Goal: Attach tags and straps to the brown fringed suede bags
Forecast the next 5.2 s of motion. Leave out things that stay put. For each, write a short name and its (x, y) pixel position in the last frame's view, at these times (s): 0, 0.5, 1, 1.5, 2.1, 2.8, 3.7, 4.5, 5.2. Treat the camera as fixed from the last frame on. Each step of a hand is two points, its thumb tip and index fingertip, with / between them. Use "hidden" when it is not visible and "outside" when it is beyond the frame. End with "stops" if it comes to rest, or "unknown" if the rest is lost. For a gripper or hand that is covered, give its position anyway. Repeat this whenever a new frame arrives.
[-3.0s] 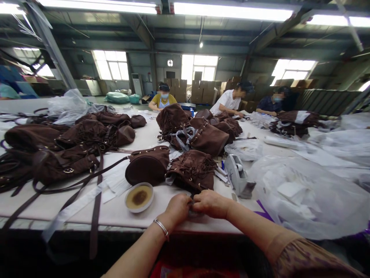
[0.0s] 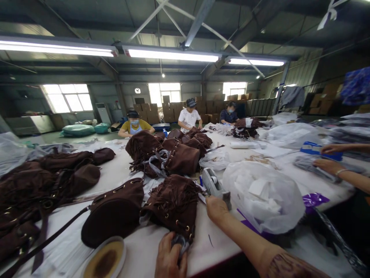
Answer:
coiled strap wrapped in white tissue: (180, 243) (181, 243) (181, 244) (181, 244) (182, 244) (182, 245) (184, 245) (193, 240) (185, 250)
tan strip of tape: hidden hidden hidden hidden hidden hidden (205, 241) (198, 251) (180, 241)
left hand: (179, 251)/(182, 247) (181, 252)/(184, 247) (181, 251)/(184, 249) (181, 251)/(184, 250) (180, 252)/(184, 250) (180, 253)/(184, 249) (186, 250)/(187, 251) (199, 238)/(193, 247) (190, 254)/(188, 255)
right hand: (210, 204)/(206, 206) (213, 210)/(211, 212) (214, 209)/(213, 214) (214, 209)/(211, 212) (213, 209)/(211, 211) unknown

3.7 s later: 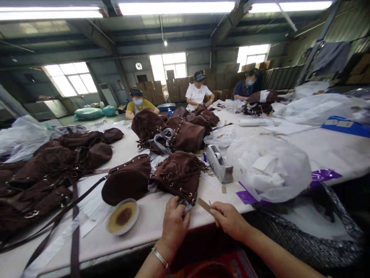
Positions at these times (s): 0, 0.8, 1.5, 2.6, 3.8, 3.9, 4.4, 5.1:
coiled strap wrapped in white tissue: (185, 207) (192, 204) (185, 211) (185, 214) (179, 216) (179, 216) (178, 214) (181, 214)
tan strip of tape: (204, 205) (197, 212) (181, 204) (180, 211) hidden hidden hidden hidden
left hand: (187, 211)/(188, 211) (197, 202)/(192, 209) (189, 213)/(189, 214) (186, 216)/(183, 225) (183, 215)/(186, 223) (183, 216)/(185, 224) (184, 217)/(186, 222) (186, 218)/(189, 218)
right hand: (211, 210)/(213, 220) (196, 212)/(197, 222) (187, 206)/(187, 208) (194, 219)/(194, 222) (180, 209)/(179, 216) (180, 210)/(181, 216) (183, 214)/(183, 216) (184, 215)/(185, 214)

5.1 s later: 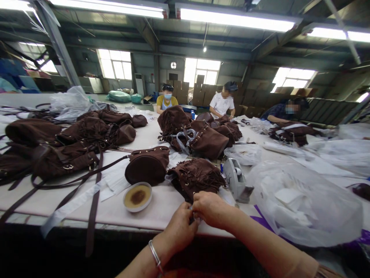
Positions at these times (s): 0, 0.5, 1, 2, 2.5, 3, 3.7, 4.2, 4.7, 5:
coiled strap wrapped in white tissue: (195, 214) (194, 215) (196, 213) (197, 212) (197, 213) (198, 215) (200, 215) (203, 213) (200, 212) (198, 213)
left hand: (200, 219)/(202, 221) (201, 222)/(200, 228) (202, 219)/(194, 225) (202, 218)/(202, 224) (201, 217)/(202, 224) (200, 219)/(202, 225) (200, 221)/(205, 217) (197, 220)/(205, 211) (198, 220)/(203, 213) (200, 216)/(203, 222)
right hand: (198, 216)/(198, 215) (201, 221)/(199, 221) (204, 224)/(195, 217) unknown

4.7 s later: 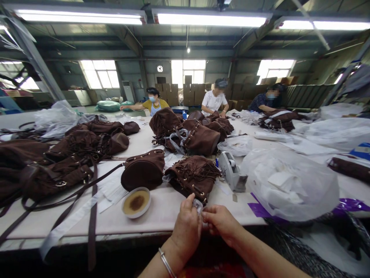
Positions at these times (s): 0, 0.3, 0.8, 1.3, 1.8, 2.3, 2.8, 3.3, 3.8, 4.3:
brown fringed suede bag: (193, 176) (193, 176) (193, 176) (193, 176) (193, 176) (190, 170) (188, 170) (193, 173) stops
coiled strap wrapped in white tissue: (198, 207) (196, 209) (200, 212) (198, 213) (206, 209) (213, 205) (219, 201) (226, 197) stops
left hand: (197, 215)/(201, 208) (198, 211)/(201, 216) (203, 216)/(196, 226) (200, 211)/(203, 215) (197, 213)/(200, 206) (172, 189)/(174, 187) (191, 188)/(194, 192) (195, 185)/(198, 189) (192, 191)/(194, 188) unknown
right hand: (199, 214)/(203, 218) (200, 212)/(204, 216) (201, 216)/(202, 219) (201, 213)/(200, 217) (205, 208)/(205, 210) (202, 177)/(203, 171) (196, 176)/(194, 176) (204, 199)/(199, 195) (194, 193)/(195, 200) (194, 195)/(195, 202)

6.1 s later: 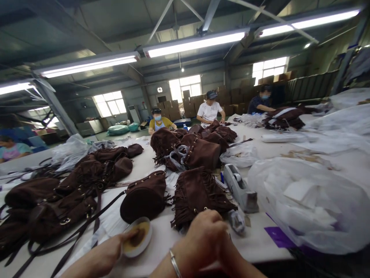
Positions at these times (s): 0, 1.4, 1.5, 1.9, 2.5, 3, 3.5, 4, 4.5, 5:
right hand: (199, 224)/(198, 231) (202, 231)/(206, 235) (203, 236)/(206, 239) (204, 236)/(205, 240) (203, 242)/(207, 246) (206, 238)/(206, 246) (203, 237)/(203, 245) (202, 238)/(205, 247) (202, 247)/(206, 256) (199, 247)/(201, 253)

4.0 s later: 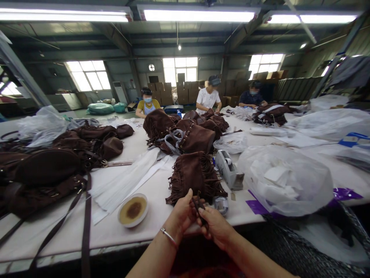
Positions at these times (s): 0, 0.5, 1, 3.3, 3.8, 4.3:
white tissue paper square: hidden hidden hidden (319, 229) (210, 205) (209, 215)
left hand: (192, 189)/(200, 198) (189, 187)/(195, 190) (205, 206)/(202, 213) unknown
right hand: (197, 207)/(198, 215) (198, 214)/(199, 221) (194, 214)/(195, 219) (328, 213)/(324, 218) (222, 197)/(223, 201) (212, 209)/(210, 210)

